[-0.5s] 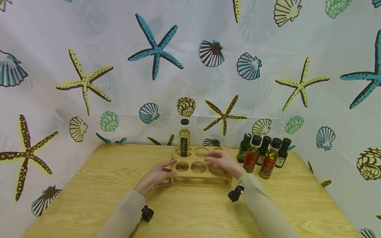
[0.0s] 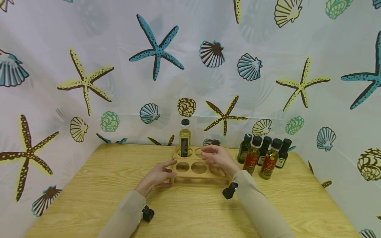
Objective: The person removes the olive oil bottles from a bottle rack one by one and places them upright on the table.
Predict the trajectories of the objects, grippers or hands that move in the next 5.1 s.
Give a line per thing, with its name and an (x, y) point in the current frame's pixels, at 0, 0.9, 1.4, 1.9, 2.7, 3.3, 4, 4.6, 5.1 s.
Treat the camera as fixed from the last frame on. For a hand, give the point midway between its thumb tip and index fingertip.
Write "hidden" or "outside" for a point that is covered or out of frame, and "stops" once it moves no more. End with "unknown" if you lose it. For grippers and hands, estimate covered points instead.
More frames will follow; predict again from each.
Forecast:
yellow olive oil bottle with black label: (185, 141) (185, 141) (185, 141) (185, 141) (185, 139) (189, 133) (201, 139) (215, 145) (227, 148)
right hand: (191, 148) (183, 139) (180, 134) (177, 132) (178, 129) (183, 123) (195, 127) (208, 132) (220, 136)

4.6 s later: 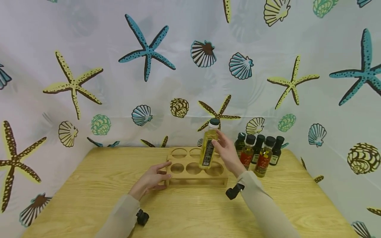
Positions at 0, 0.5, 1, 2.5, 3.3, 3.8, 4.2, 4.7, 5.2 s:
yellow olive oil bottle with black label: (209, 145) (221, 148) (232, 149) (252, 150) (272, 150) (281, 151) (287, 153) (286, 156) (285, 159)
right hand: (202, 133) (213, 135) (224, 137) (242, 138) (261, 137) (268, 137) (273, 140) (274, 143) (273, 145)

